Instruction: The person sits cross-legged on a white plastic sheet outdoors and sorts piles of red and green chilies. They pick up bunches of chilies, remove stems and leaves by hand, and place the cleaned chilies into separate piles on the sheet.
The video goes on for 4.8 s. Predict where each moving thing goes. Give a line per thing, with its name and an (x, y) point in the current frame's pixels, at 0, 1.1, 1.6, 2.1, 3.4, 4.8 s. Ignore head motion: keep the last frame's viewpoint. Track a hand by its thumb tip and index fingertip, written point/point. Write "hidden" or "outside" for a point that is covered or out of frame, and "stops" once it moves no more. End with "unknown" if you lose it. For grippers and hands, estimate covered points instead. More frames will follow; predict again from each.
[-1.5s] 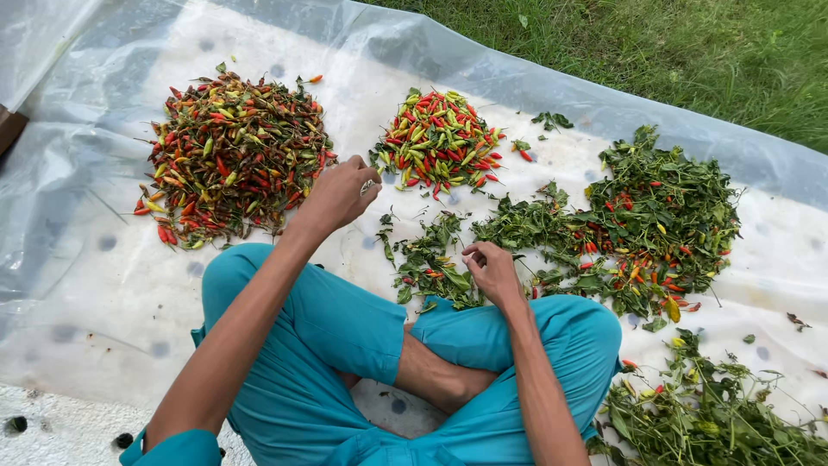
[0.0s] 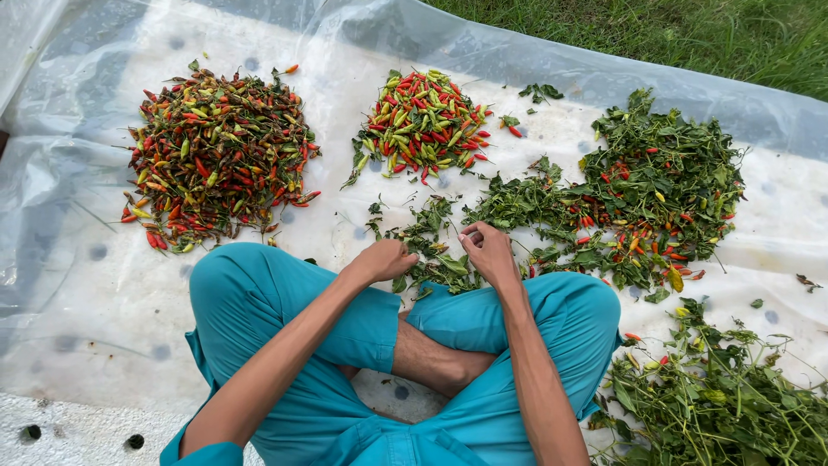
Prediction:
left hand: (414, 259)/(396, 269) (404, 249)/(396, 254) (426, 245)/(432, 255) (433, 257)/(422, 254) (424, 249)/(419, 244) (411, 267)/(397, 259)
right hand: (460, 238)/(459, 236) (446, 280)/(451, 283) (466, 253)/(466, 250) (475, 267)/(474, 270) (467, 269)/(468, 268) (465, 268)/(466, 268)

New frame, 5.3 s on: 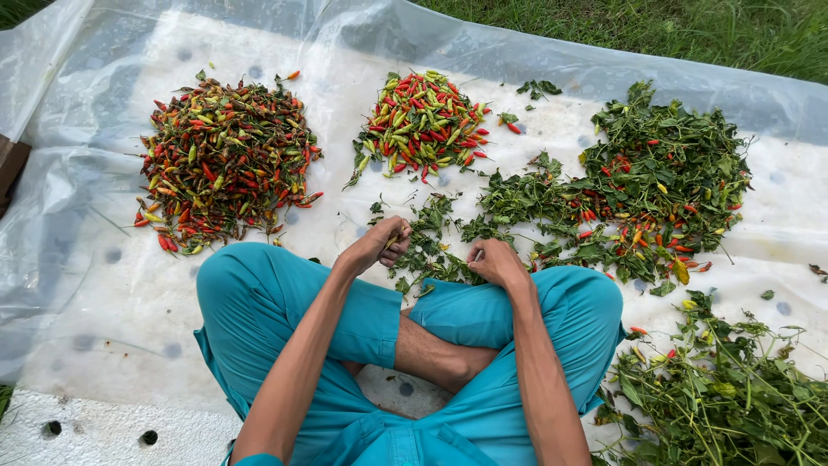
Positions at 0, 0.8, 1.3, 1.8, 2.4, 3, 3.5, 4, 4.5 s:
small withered chili: (393, 239) (410, 217) (411, 225) (399, 216) (431, 246) (427, 246) (429, 257) (275, 132) (193, 83)
left hand: (405, 232)/(407, 235) (414, 226)/(411, 227) (413, 229)/(410, 233) (405, 216)/(400, 224) (427, 245)/(426, 249) (426, 247)/(426, 255) (426, 258)/(431, 269) (275, 134)/(287, 148) (208, 77)/(205, 84)
right hand: (469, 266)/(469, 266) (468, 268)/(469, 267) (469, 268)/(469, 267) (466, 267)/(468, 266) (438, 249)/(439, 245) (437, 258)/(430, 247) (432, 256)/(432, 258) (462, 230)/(464, 230) (464, 229)/(466, 230)

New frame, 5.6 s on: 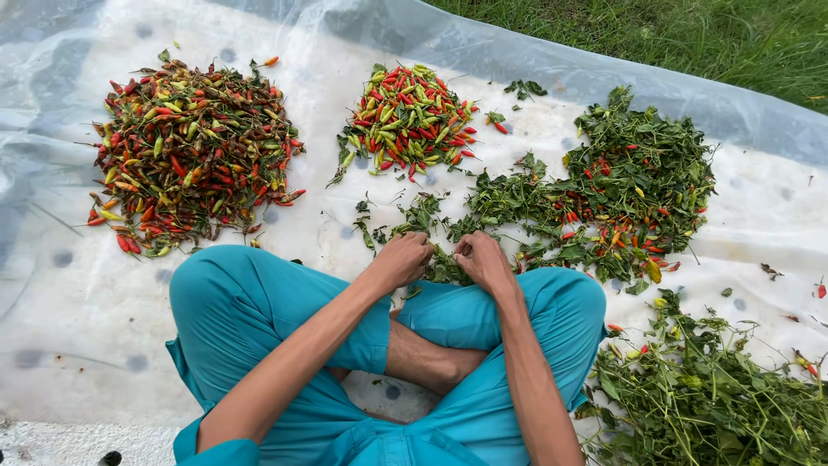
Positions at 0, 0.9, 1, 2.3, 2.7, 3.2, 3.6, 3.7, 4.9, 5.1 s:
left hand: (422, 269)/(421, 262) (393, 214)/(404, 215) (399, 219)/(409, 220) (190, 113)/(187, 113) (211, 96)/(216, 95) (374, 232)/(377, 206) (377, 254)/(391, 228) (383, 252)/(398, 222) (392, 215)/(395, 218) (413, 213)/(417, 209)
right hand: (457, 257)/(458, 256) (460, 236)/(460, 224) (468, 236)/(466, 229) (474, 213)/(472, 205) (480, 219)/(478, 213) (459, 219)/(484, 199) (409, 278)/(414, 245) (414, 276)/(412, 249) (485, 234)/(483, 235) (477, 242)/(469, 239)

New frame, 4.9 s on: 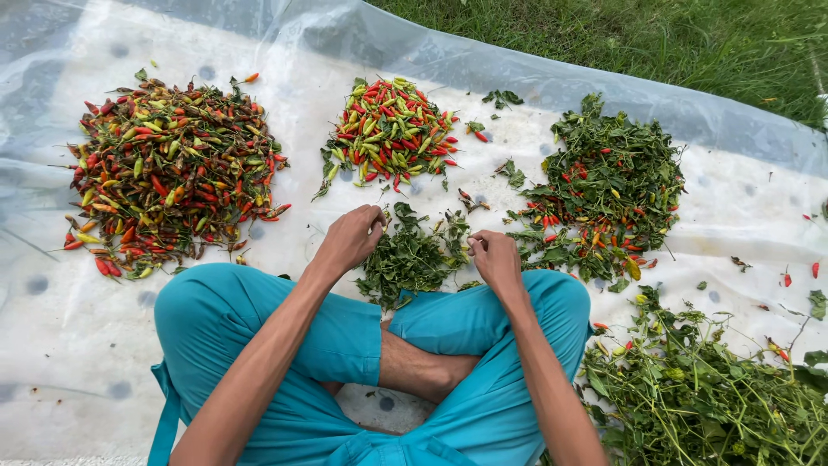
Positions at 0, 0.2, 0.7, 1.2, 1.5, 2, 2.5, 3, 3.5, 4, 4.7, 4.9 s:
pale green chili: hidden hidden hidden hidden hidden hidden hidden hidden hidden (410, 227) (406, 245) (405, 241)
left hand: (379, 227)/(382, 229) (400, 223)/(403, 220) (411, 248)/(420, 236) (414, 241)/(419, 243) (419, 243)/(419, 235) (413, 243)/(410, 252) (410, 246)/(415, 258) (229, 136)/(242, 138) (396, 221)/(405, 207) (404, 225)/(414, 220) (416, 233)/(419, 234) (411, 231)/(420, 237)
right hand: (471, 241)/(469, 242) (463, 250)/(456, 246) (461, 250)/(456, 260) (447, 260)/(443, 261) (449, 247)/(447, 245) (446, 244)/(442, 249) (444, 244)/(443, 251) (456, 231)/(458, 238) (434, 227)/(432, 228) stops

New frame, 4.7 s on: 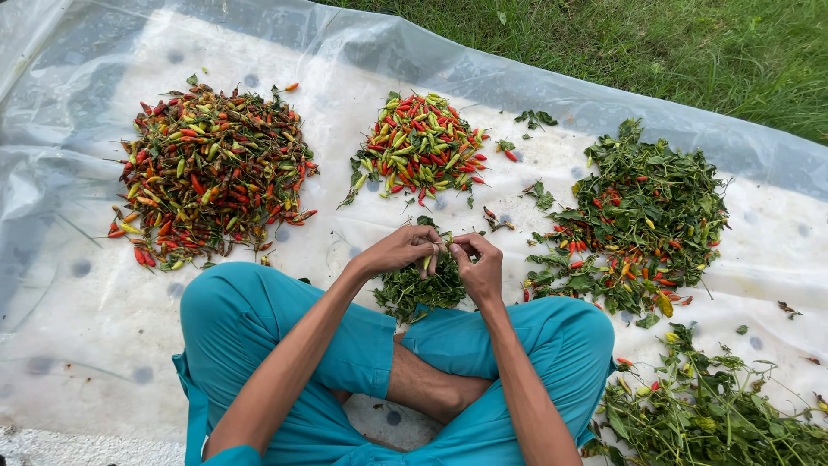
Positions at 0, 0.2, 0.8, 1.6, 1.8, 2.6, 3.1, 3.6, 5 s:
pale green chili: (428, 260) (427, 256) (423, 246) (404, 238) (414, 201) (420, 126) hidden hidden hidden
leafy chili sprig: (448, 242) (448, 242) (466, 233) (476, 234) (477, 234) (474, 236) (472, 236) (457, 238) hidden
left hand: (438, 249)/(442, 250) (434, 246)/(442, 254) (434, 249)/(433, 229) (404, 250)/(399, 254) (421, 212)/(418, 213) (424, 160)/(422, 142) (382, 245)/(387, 245) (397, 244)/(402, 241) (407, 242)/(428, 233)
right hand: (450, 244)/(450, 243) (453, 248)/(452, 246) (472, 241)/(470, 239) (487, 237)/(483, 234) (486, 238)/(481, 235) (487, 236)/(482, 235) (481, 239)/(478, 238) (460, 245)/(461, 244) (427, 263)/(425, 263)

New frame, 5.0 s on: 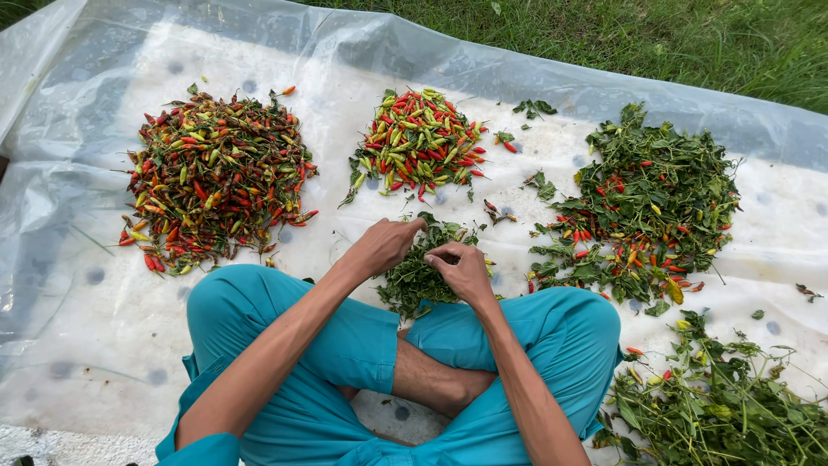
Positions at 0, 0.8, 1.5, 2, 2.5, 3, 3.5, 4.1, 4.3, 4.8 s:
small red chili: hidden hidden hidden hidden hidden (450, 247) (450, 250) (449, 240) (448, 238) (457, 229)
left hand: (408, 234)/(429, 225) (244, 138)/(255, 132) (450, 239)/(462, 237) (424, 239)/(431, 240) (437, 246)/(437, 250) (446, 248)/(449, 253) (441, 244)/(443, 254) (266, 141)/(276, 142) (213, 136)/(212, 127) (429, 229)/(439, 211)
right hand: (429, 255)/(426, 254) (421, 261)/(420, 259) (429, 286)/(422, 293) (459, 257)/(458, 235) (445, 249)/(447, 252) (451, 247)/(449, 245) (451, 251)/(452, 251) (454, 238)/(448, 236) (452, 237)/(449, 234) (464, 232)/(468, 229)

